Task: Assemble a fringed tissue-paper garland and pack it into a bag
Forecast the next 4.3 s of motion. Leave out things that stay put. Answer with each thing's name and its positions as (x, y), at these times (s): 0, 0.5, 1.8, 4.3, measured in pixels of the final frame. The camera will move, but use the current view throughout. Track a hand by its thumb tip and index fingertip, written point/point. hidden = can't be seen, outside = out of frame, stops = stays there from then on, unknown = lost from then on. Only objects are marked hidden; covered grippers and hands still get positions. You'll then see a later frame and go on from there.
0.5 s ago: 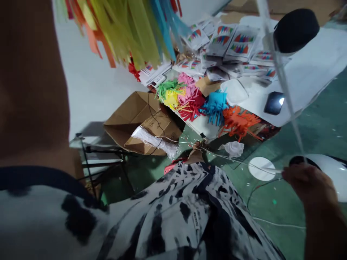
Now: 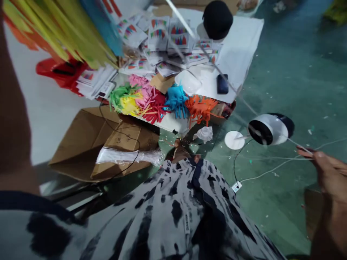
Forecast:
multicolored fringed tissue-paper garland: (68, 29) (159, 8) (191, 76) (183, 79)
right hand: (314, 154)/(305, 153) (246, 103)/(249, 73) (190, 42)/(198, 58) (183, 59)/(187, 77)

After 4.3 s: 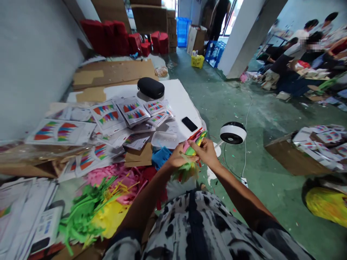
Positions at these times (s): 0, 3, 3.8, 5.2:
multicolored fringed tissue-paper garland: (191, 152) (183, 131) (193, 169) (187, 161)
right hand: (188, 141)/(194, 149) (198, 153)/(193, 157) (200, 161)/(201, 165) (192, 156)/(194, 160)

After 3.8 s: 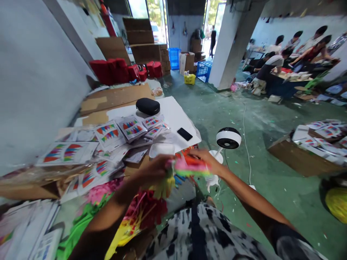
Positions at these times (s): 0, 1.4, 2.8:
multicolored fringed tissue-paper garland: (182, 170) (178, 165) (174, 153)
left hand: (170, 166)/(170, 165) (168, 163)/(168, 161) (165, 160)/(165, 156)
right hand: (186, 163)/(189, 167) (179, 158)/(183, 163) (173, 160)/(173, 163)

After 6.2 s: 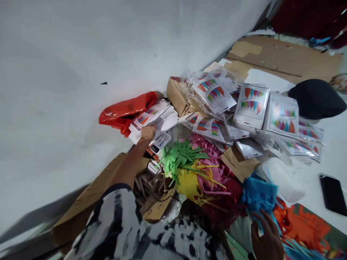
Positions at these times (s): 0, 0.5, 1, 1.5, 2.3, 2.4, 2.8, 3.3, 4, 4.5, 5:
white printed packaging sleeve: (151, 117) (193, 143) (325, 223) (287, 259) outside (267, 259) (250, 252) (247, 255) (246, 252) (247, 259) (249, 255)
left hand: (156, 128)/(157, 128) (171, 147)/(169, 142) (244, 201)/(239, 196) (269, 209)/(261, 192) (274, 232)/(262, 229) (270, 233)/(259, 226) (249, 220)/(256, 220) (246, 236)/(254, 230) (257, 223)/(255, 222) (251, 241)/(257, 224) (255, 229)/(262, 224)
right hand: (253, 221)/(252, 213) (244, 205)/(241, 193) outside/(341, 240) outside/(330, 246) outside (305, 259)/(299, 245) (269, 239)/(270, 232) (265, 246)/(258, 231) (269, 230)/(263, 226) (258, 239)/(257, 225) outside/(276, 254)

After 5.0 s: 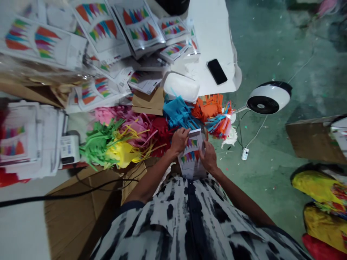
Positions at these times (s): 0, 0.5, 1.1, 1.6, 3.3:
white printed packaging sleeve: (191, 154) (190, 145) (179, 147) (178, 139) (204, 131)
left hand: (188, 137)/(191, 130) (182, 128)/(177, 123) (184, 135)/(186, 131) (154, 120)/(158, 115) (173, 140)/(172, 127)
right hand: (201, 148)/(203, 138) (206, 139)/(203, 139) (191, 133)/(197, 120) (199, 132)/(204, 133) (233, 132)/(238, 124)

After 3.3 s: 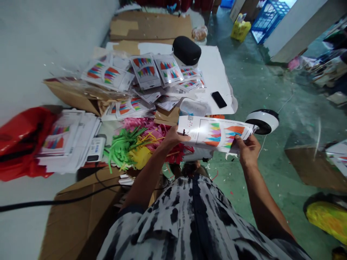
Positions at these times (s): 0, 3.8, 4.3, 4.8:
white printed packaging sleeve: (214, 134) (204, 140) stops
left hand: (191, 139)/(190, 131) (192, 119)/(187, 124) (195, 121)/(189, 123) (198, 125)/(188, 128)

